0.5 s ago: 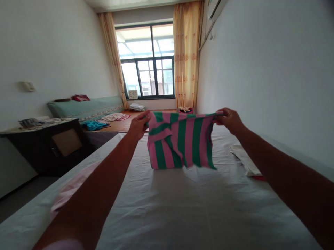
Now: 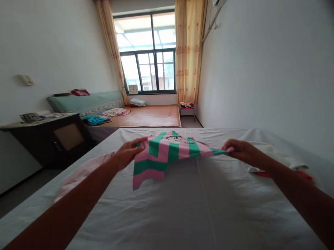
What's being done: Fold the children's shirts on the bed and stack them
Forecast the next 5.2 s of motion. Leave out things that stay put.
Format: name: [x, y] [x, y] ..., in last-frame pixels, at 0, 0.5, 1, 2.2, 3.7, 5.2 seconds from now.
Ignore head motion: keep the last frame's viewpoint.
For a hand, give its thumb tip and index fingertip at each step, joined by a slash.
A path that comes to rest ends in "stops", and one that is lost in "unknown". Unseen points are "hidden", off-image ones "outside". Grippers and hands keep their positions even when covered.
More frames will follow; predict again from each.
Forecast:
green and pink striped shirt: [175, 148] [180, 165] [179, 154] [183, 160] [185, 161] [185, 162]
left hand: [146, 148]/[148, 139] [144, 184]/[148, 185] [148, 153]/[147, 152] [148, 164]/[150, 163] [144, 163]/[144, 165] [152, 158]/[149, 159]
right hand: [225, 154]/[226, 152] [227, 181]/[223, 179] [210, 151]/[212, 148] [205, 145]/[205, 140] [221, 169]/[216, 168] [213, 169]/[218, 168]

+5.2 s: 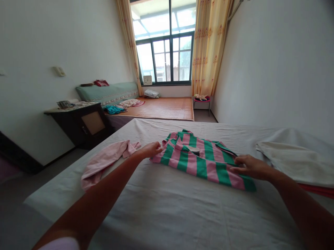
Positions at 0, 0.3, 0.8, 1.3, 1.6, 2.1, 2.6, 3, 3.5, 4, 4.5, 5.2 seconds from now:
left hand: [164, 150]/[161, 150] [162, 155]/[159, 157] [161, 152]/[162, 145] [171, 169]/[174, 169] [166, 148]/[168, 145] [167, 150]/[168, 146] [164, 151]/[166, 144] [160, 149]/[166, 148] [172, 159]/[176, 152] [172, 158]/[173, 150] [173, 160]/[181, 154] [172, 158]/[173, 151]
right hand: [231, 170]/[236, 170] [238, 165]/[239, 165] [245, 169]/[239, 158] [228, 181]/[225, 181] [207, 167]/[206, 167] [183, 146]/[183, 149] [181, 157]/[175, 158] [185, 166]/[178, 166] [178, 171]/[174, 161] [221, 151]/[222, 146] [187, 167]/[184, 155] [207, 156]/[206, 149]

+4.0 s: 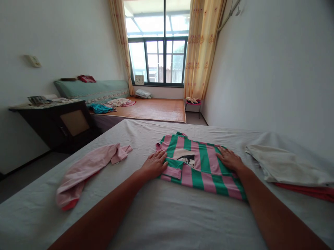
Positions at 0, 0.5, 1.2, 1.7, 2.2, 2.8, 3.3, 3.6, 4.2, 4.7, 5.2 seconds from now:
green and pink striped shirt: [197, 165] [196, 161] [193, 163] [195, 165] [195, 166] [196, 163] [196, 165] [196, 164] [198, 168] [192, 169] [190, 167]
left hand: [167, 163]/[168, 154] [169, 165]/[177, 158] [167, 163]/[168, 154] [158, 146]/[160, 141] [173, 133]/[174, 132] [177, 127]/[178, 128] [175, 132]/[169, 133] [175, 133]/[174, 131] [164, 159]/[169, 155] [160, 143]/[160, 142] [157, 143]/[160, 139]
right hand: [216, 154]/[216, 149] [184, 172]/[180, 160] [202, 160]/[201, 153] [222, 153]/[221, 148] [220, 148]/[218, 145] [225, 144]/[224, 144] [222, 145]/[222, 144] [221, 146]/[220, 144] [239, 166]/[232, 168] [213, 159]/[207, 159] [203, 162]/[196, 158]

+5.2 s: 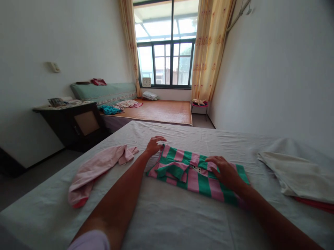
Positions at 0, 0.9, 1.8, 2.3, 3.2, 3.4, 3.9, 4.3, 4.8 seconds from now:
green and pink striped shirt: [197, 172] [193, 176] [198, 175] [199, 174] [204, 177] [203, 179] [181, 176] [162, 174] [169, 171]
left hand: [163, 146]/[166, 142] [166, 164]/[169, 164] [167, 152]/[167, 149] [174, 160]/[175, 155] [183, 166]/[189, 168] [182, 166]/[189, 167] [177, 152]/[179, 154] [165, 144]/[170, 151] [164, 151]/[168, 143]
right hand: [211, 168]/[204, 164] [184, 168]/[183, 170] [190, 159]/[189, 154] [188, 160]/[186, 158] [239, 177]/[247, 178] [237, 178]/[249, 184] unknown

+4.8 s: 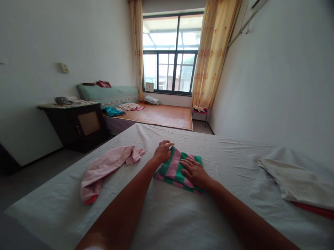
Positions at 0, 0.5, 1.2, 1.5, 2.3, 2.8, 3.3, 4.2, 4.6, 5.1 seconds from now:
green and pink striped shirt: [181, 170] [185, 171] [188, 165] [212, 157] [292, 175] [325, 182] outside stops
pink shirt with red collar: [107, 166] [107, 166] [107, 166] [107, 166] [107, 166] [107, 166] [117, 160] [214, 169] [216, 169] [200, 162]
left hand: [171, 153]/[175, 146] [180, 158]/[180, 154] [180, 155]/[181, 152] [172, 146]/[175, 147] [177, 156]/[177, 151] [175, 164]/[177, 159] [121, 163]/[122, 161] [191, 152]/[190, 152] [197, 170]/[200, 170] [155, 139]/[155, 139]
right hand: [183, 170]/[179, 163] [195, 162]/[200, 155] [190, 161]/[189, 159] [210, 152]/[208, 150] unknown

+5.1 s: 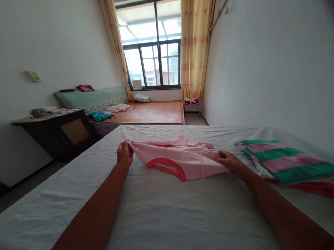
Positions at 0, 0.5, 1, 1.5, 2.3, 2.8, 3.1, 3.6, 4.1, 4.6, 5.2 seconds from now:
pink shirt with red collar: [177, 157] [187, 165] [187, 163] [186, 163] [175, 162] [176, 164] [176, 165] [190, 163] [182, 122] [182, 170] [178, 159]
left hand: [130, 141]/[131, 141] [167, 169]/[169, 168] [176, 169]/[179, 167] [170, 159]/[172, 159] [161, 156]/[162, 151] [155, 163]/[151, 161] [156, 178]/[148, 181] [145, 147]/[147, 145] [147, 107]/[142, 97] [140, 169]/[144, 159] [149, 158]/[151, 161]
right hand: [215, 161]/[215, 159] [213, 156]/[211, 155] [212, 160]/[208, 157] [211, 161]/[206, 159] [213, 153]/[211, 151] [209, 167]/[214, 170] [207, 170]/[209, 172] [242, 139]/[239, 135] [233, 105]/[234, 99] [231, 191]/[225, 189] [215, 160]/[214, 167]

